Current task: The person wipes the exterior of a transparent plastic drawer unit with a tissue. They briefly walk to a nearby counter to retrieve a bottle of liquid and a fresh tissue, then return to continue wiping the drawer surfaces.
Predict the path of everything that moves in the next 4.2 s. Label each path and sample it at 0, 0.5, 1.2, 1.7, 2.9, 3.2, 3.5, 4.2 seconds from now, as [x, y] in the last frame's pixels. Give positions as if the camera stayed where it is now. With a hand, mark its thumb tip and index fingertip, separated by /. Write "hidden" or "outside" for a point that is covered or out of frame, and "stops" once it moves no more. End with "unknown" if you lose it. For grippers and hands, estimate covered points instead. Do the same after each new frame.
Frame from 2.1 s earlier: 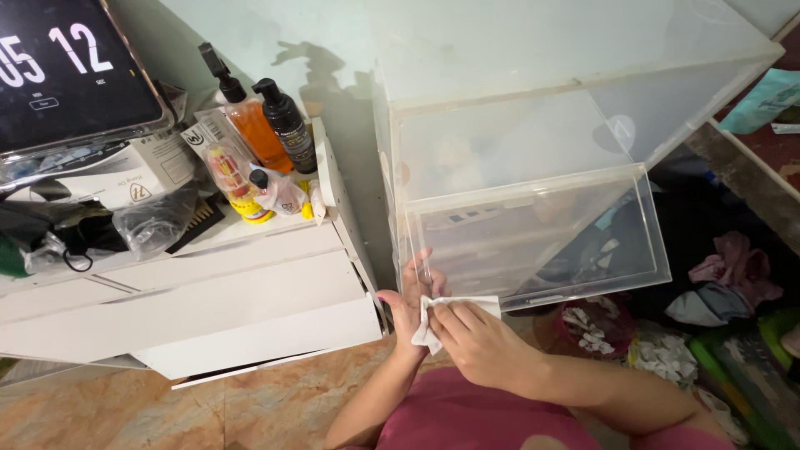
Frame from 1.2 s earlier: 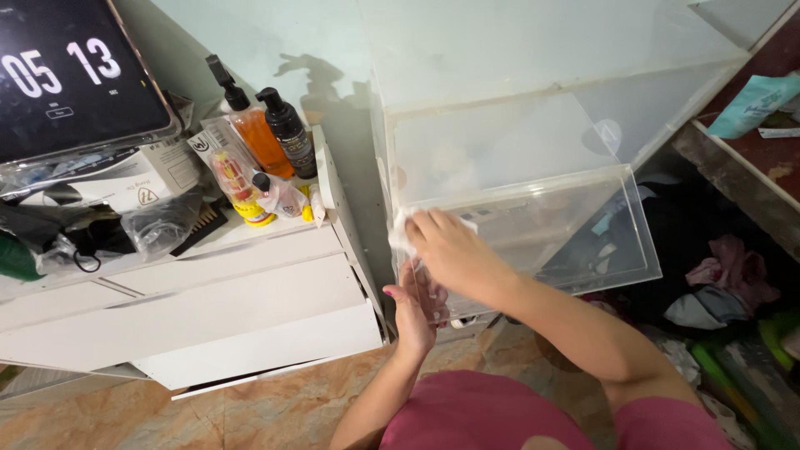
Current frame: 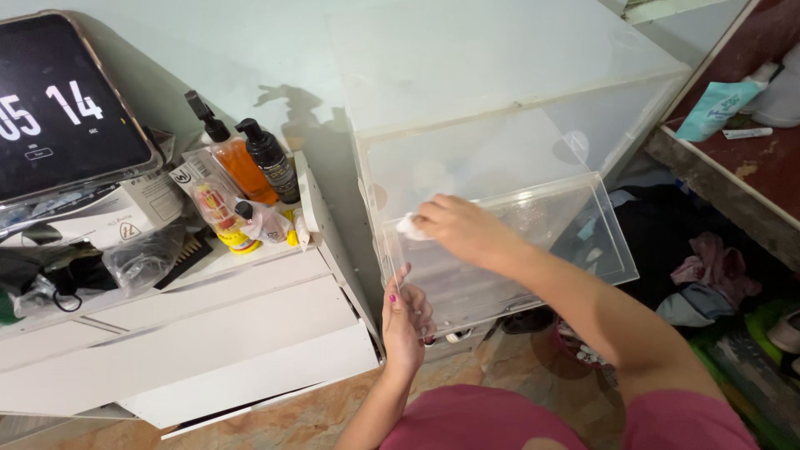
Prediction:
white tissue: [410, 226] [520, 199] [419, 229] [386, 234] [537, 303] [638, 276] [646, 264] [606, 170]
left hand: [393, 292]/[408, 268] [392, 291]/[406, 267] [394, 291]/[407, 267] [390, 292]/[406, 267] [415, 292]/[407, 266] stops
right hand: [436, 234]/[417, 221] [547, 207]/[527, 199] [452, 238]/[424, 222] [406, 245]/[389, 231] [545, 306]/[533, 303] [643, 292]/[630, 270] [651, 281]/[643, 256] [618, 186]/[610, 169]

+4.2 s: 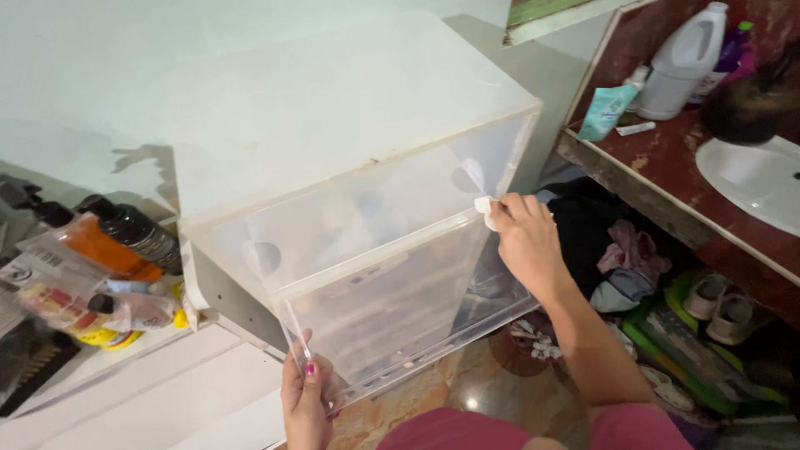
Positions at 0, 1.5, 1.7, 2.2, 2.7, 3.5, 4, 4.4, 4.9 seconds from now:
white tissue: [489, 209] [262, 299] [278, 296] [455, 220] [329, 270] [272, 311] [399, 341] [431, 269] [280, 304]
clear plastic flap door: [410, 300] [401, 302] [401, 302] [403, 304] [402, 309] [404, 314] [403, 310] [400, 313] [407, 309]
left hand: [315, 365]/[305, 335] [307, 367]/[303, 336] [307, 368]/[303, 338] [308, 370]/[304, 338] [296, 373]/[300, 339] [238, 407]/[301, 341] [251, 402]/[300, 339] [258, 391]/[297, 338] [271, 383]/[300, 339]
right hand: [503, 224]/[492, 207] [281, 319]/[260, 305] [302, 315]/[276, 298] [465, 236]/[446, 222] [341, 289]/[327, 275] [295, 340]/[264, 321] [417, 369]/[392, 366] [404, 315]/[402, 284] [297, 346]/[271, 322]

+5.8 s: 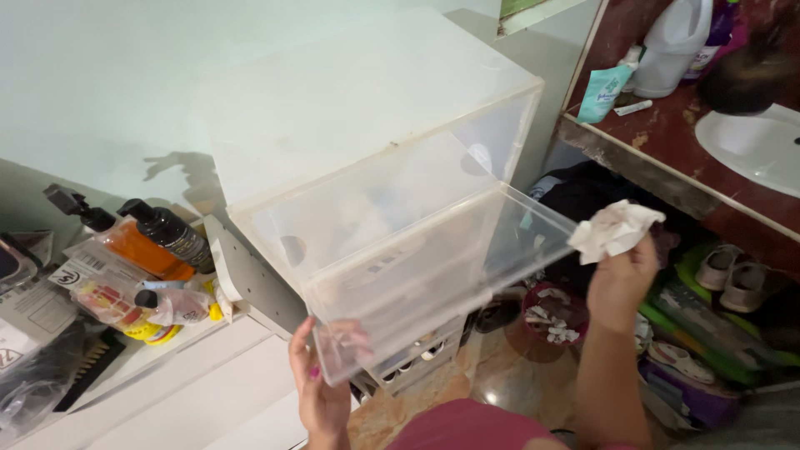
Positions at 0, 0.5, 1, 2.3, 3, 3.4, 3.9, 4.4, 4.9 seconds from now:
white tissue: [614, 230] [547, 183] [535, 181] [494, 192] [546, 160] [381, 241] [290, 286] [292, 299] [399, 239]
clear plastic flap door: [440, 275] [422, 233] [440, 218] [450, 220] [445, 223] [437, 220] [420, 230] [403, 267] [406, 233]
left hand: [319, 361]/[311, 319] [306, 291]/[286, 276] [305, 291]/[327, 282] [320, 281]/[331, 277] [325, 286]/[293, 272] [313, 294]/[302, 266] [234, 324]/[268, 259] [175, 357]/[261, 264] [295, 305]/[298, 271]
right hand: [613, 235]/[622, 213] [537, 195]/[550, 173] [522, 190]/[530, 173] [498, 199]/[488, 196] [548, 184]/[531, 161] [387, 269]/[376, 274] [299, 320]/[279, 299] [313, 317]/[294, 300] [387, 250]/[385, 246]

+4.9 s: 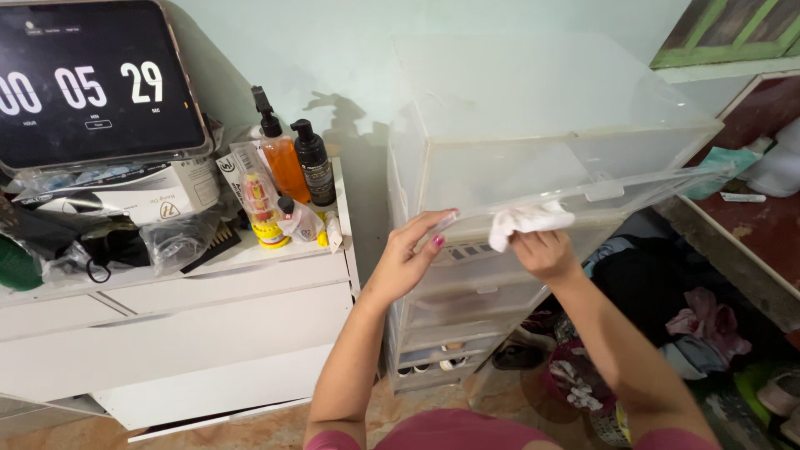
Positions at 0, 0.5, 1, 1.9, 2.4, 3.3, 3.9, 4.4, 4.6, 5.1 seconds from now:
white tissue: [528, 222] [558, 230] [448, 232] [548, 223] [638, 217] [462, 228] [462, 187] [550, 169] [628, 159] [558, 200]
clear plastic flap door: [575, 206] [579, 216] [568, 179] [569, 185] [569, 178] [571, 176] [572, 176] [566, 178] stops
left hand: [445, 239]/[452, 213] [461, 230]/[464, 202] [450, 186]/[453, 156] [457, 179]/[452, 158] [457, 179]/[451, 159] [451, 180]/[446, 159] [447, 174]/[448, 156] stops
right hand: [512, 229]/[512, 224] [534, 227]/[543, 221] [441, 246]/[444, 242] [538, 233]/[542, 231] [626, 218]/[630, 211] [459, 245]/[455, 234] [447, 204]/[449, 187] [531, 172]/[541, 162] [605, 164]/[623, 146] [551, 205]/[557, 194]

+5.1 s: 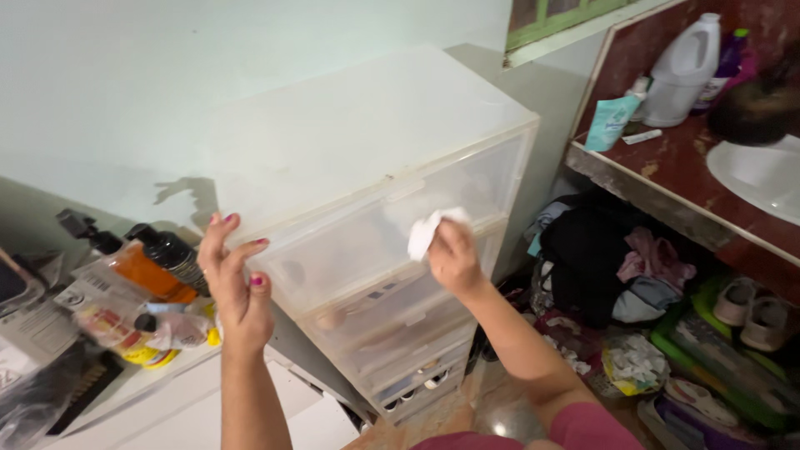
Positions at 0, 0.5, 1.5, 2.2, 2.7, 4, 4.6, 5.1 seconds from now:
white tissue: [432, 230] [516, 163] [434, 245] [453, 239] [342, 297] [365, 380] [320, 301] [402, 271]
clear plastic flap door: [400, 225] [405, 229] [403, 230] [401, 232] [398, 236] [389, 249] [384, 246] [398, 247]
right hand: [428, 236]/[428, 225] [495, 185]/[497, 166] [439, 259]/[427, 248] [442, 251]/[437, 245] [345, 313]/[342, 307] [366, 366]/[347, 352] [328, 315]/[317, 307] [411, 276]/[398, 275]

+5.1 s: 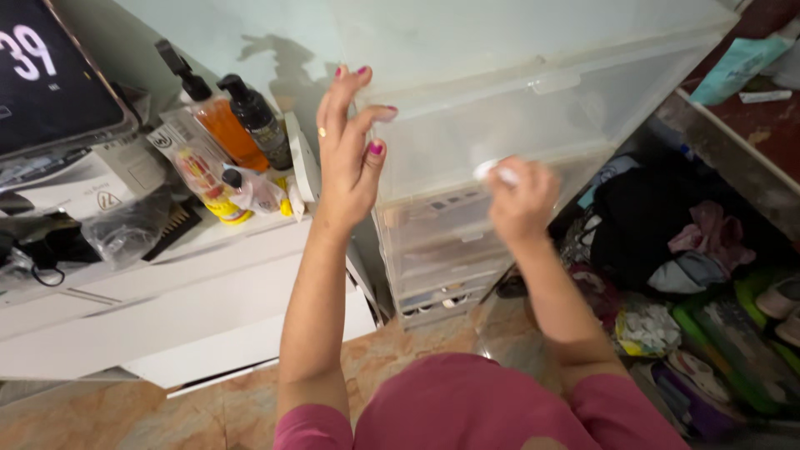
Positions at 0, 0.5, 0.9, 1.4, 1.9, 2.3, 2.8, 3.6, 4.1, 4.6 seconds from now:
white tissue: [492, 171] [523, 169] [410, 195] [510, 169] [615, 141] [681, 65] [518, 100] [404, 168] [389, 170] [384, 128]
clear plastic flap door: [538, 125] [536, 129] [531, 126] [525, 119] [542, 113] [546, 108] [544, 106] [554, 114] [549, 111] [545, 107]
left hand: [383, 136]/[390, 115] [382, 139]/[389, 116] [381, 137]/[386, 114] [385, 136]/[389, 114] [393, 125]/[393, 108] [395, 123]/[393, 103] [388, 124]/[389, 104] [363, 149]/[389, 101] stops
right hand: [500, 179]/[487, 175] [530, 179]/[521, 169] [412, 203]/[403, 192] [512, 170]/[507, 170] [613, 145]/[608, 140] [671, 80]/[678, 71] [516, 110]/[519, 100] [403, 177]/[407, 168] [398, 174]/[403, 174] [393, 133]/[399, 131]

